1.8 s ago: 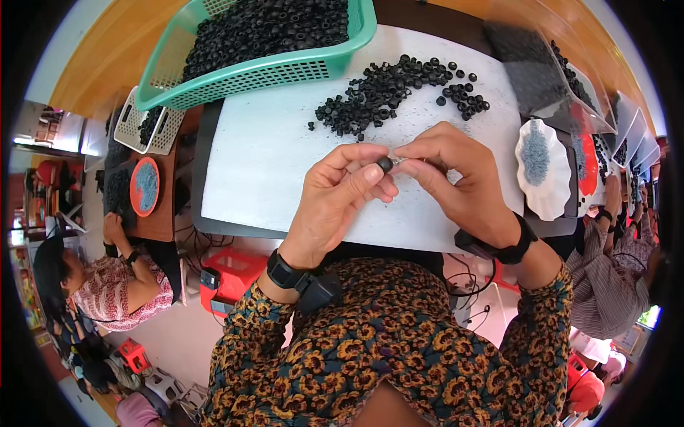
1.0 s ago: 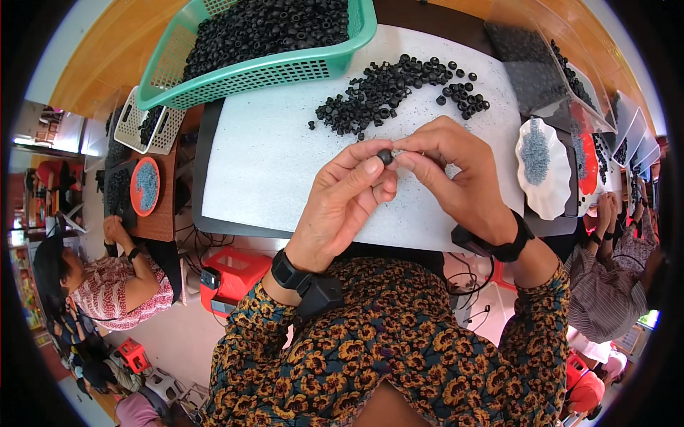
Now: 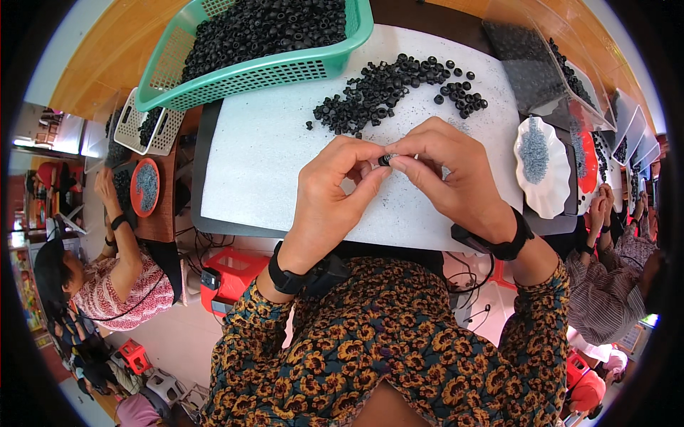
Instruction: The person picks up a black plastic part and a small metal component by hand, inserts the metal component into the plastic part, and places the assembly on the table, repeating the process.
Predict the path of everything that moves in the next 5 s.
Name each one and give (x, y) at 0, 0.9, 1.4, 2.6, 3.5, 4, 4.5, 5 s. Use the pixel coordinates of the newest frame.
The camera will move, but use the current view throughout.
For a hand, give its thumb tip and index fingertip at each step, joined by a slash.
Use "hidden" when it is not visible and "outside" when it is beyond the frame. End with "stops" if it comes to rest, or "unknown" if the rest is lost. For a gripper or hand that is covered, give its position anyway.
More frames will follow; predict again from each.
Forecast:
round black plastic cap: (384, 161) (332, 170) (345, 162) (401, 159) (406, 159) (421, 178) hidden hidden
left hand: (381, 173)/(383, 152) (333, 179)/(331, 163) (342, 172)/(343, 155) (399, 169)/(401, 151) (405, 173)/(411, 150) (415, 188)/(435, 162) (397, 182)/(409, 137) (361, 173)/(367, 149)
right hand: (402, 165)/(399, 151) (379, 140)/(374, 135) (371, 142)/(366, 137) (425, 162)/(417, 148) (422, 161)/(419, 155) (440, 172)/(414, 183) (566, 86)/(529, 70) (431, 102)/(424, 100)

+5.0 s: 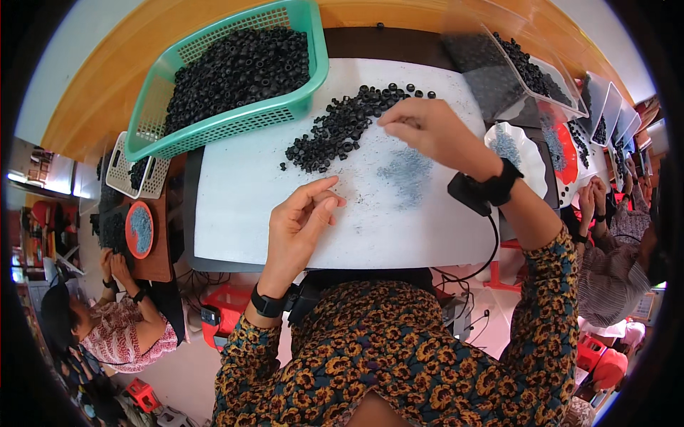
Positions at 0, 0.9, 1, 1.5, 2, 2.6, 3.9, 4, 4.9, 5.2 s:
round black plastic cap: hidden (356, 178) (356, 179) (359, 205) (331, 205) (331, 203) (361, 185) (362, 187) (358, 191) (337, 192)
left hand: (333, 203)/(336, 180) (348, 194)/(348, 167) (349, 196)/(350, 171) (352, 216)/(354, 198) (331, 214)/(335, 199) (329, 211)/(333, 194) (359, 194)/(362, 177) (360, 195)/(362, 179) (358, 200)/(361, 185) (337, 199)/(340, 185)
right hand: (391, 128)/(386, 126) (366, 181)/(358, 164) (371, 181)/(359, 169) (373, 202)/(360, 208) (397, 171)/(396, 165) (384, 175)/(385, 169) (376, 186)/(366, 181) (375, 187)/(369, 183) (378, 199)/(363, 181) (375, 193)/(358, 176)

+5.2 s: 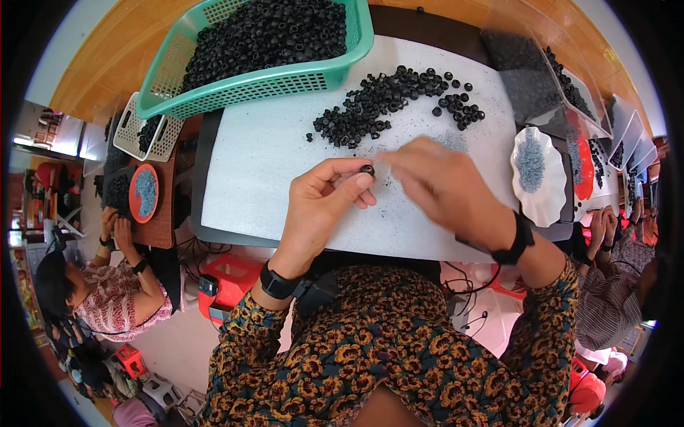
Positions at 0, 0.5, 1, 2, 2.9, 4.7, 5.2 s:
round black plastic cap: (367, 171) (363, 176) (385, 169) (394, 172) (441, 133) hidden hidden
small black plastic insert: hidden (392, 123) (402, 158) hidden hidden hidden hidden
round black plastic cap: (437, 111) (437, 111) (437, 111) (437, 111) (437, 111) (432, 115) (414, 138)
left hand: (366, 179)/(370, 164) (363, 184)/(367, 169) (381, 180)/(387, 161) (392, 187)/(394, 166) (389, 186)/(395, 154) (371, 181)/(377, 163) (374, 181)/(379, 161)
right hand: (407, 178)/(392, 157) (401, 128)/(397, 120) (412, 164)/(399, 161) (413, 173)/(408, 166) (458, 138)/(441, 149) (441, 113)/(437, 107) (423, 144)/(414, 122)

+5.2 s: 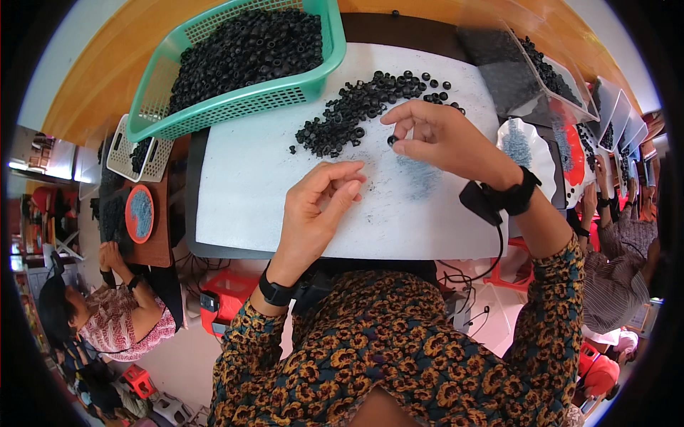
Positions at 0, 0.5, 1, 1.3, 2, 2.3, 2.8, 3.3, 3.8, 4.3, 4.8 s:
round black plastic cap: (392, 141) (364, 187) (305, 177) (305, 179) (344, 179) (356, 181) (358, 201) (356, 197) (347, 189) (337, 181) (340, 182)
small metal spring: hidden hidden hidden hidden (356, 167) (360, 177) (364, 196) (361, 191) hidden hidden hidden
left hand: (357, 187)/(361, 166) (366, 200)/(367, 181) (308, 186)/(305, 164) (306, 188)/(303, 169) (345, 189)/(344, 170) (356, 193)/(356, 174) (357, 210)/(360, 193) (353, 206)/(357, 189) (357, 206)/(361, 188) (338, 190)/(339, 173) (340, 191)/(340, 173)
right hand: (403, 146)/(393, 125) (378, 186)/(363, 153) (401, 144)/(396, 134) (377, 159)/(375, 153) (373, 169)/(363, 160) (371, 181)/(362, 169) (371, 199)/(367, 189) (368, 197)/(365, 190) (362, 194)/(365, 188) (371, 154)/(367, 144) (372, 150)/(370, 146)

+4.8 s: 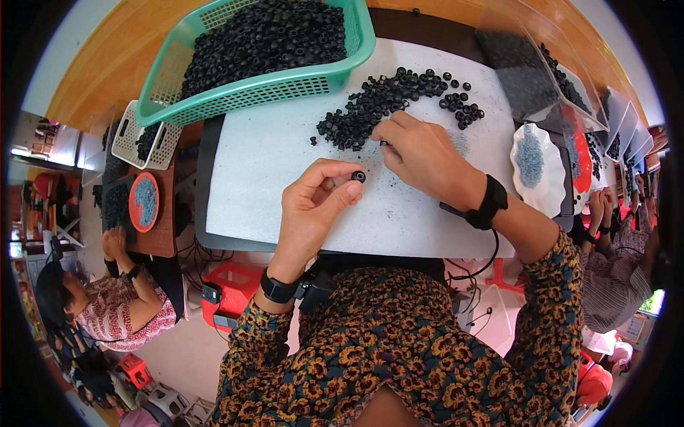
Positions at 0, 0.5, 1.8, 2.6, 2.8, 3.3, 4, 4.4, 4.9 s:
round black plastic cap: (358, 177) (376, 170) (394, 163) (411, 183) (413, 183) (575, 52) hidden hidden hidden
round black plastic cap: hidden hidden hidden hidden hidden hidden hidden (384, 137) (386, 201)
left hand: (358, 186)/(359, 168) (373, 180)/(375, 163) (390, 171)/(394, 155) (401, 193)/(418, 171) (408, 191)/(422, 171) (374, 190)/(379, 155) (348, 184)/(350, 162) (353, 185)/(356, 161) (381, 210)/(387, 193)
right hand: (390, 146)/(388, 143) (392, 160)/(392, 155) (409, 166)/(408, 156) (426, 178)/(410, 194) (423, 177)/(407, 188) (587, 58)/(551, 41) (391, 134)/(386, 123) (394, 146)/(393, 133) (398, 199)/(385, 181)

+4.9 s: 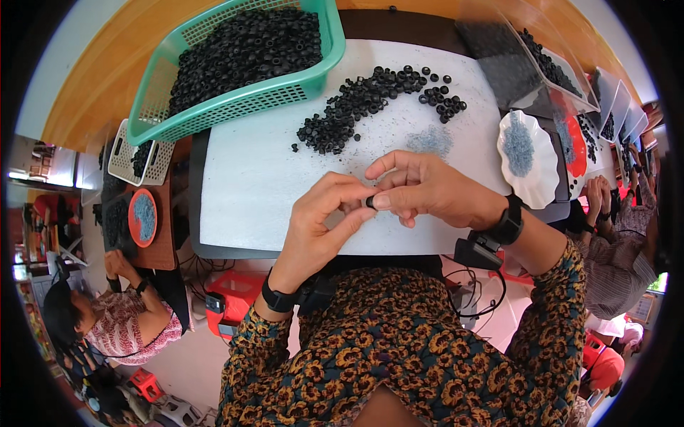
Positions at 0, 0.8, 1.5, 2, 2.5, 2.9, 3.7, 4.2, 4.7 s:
round black plastic cap: (371, 202) (344, 197) (341, 188) (338, 181) (340, 183) (352, 176) (367, 162) (358, 154) (353, 150)
small metal spring: hidden hidden hidden hidden hidden (395, 158) (383, 158) (377, 151) (376, 146)
left hand: (367, 210)/(371, 193) (344, 208)/(343, 188) unknown
right hand: (381, 199)/(369, 181) (418, 157)/(419, 155) (406, 156)/(402, 153) (413, 135)/(407, 128) (415, 156)/(417, 153) (401, 165)/(397, 156) (399, 154)/(384, 155) (394, 158)/(389, 148) (389, 152)/(385, 149)

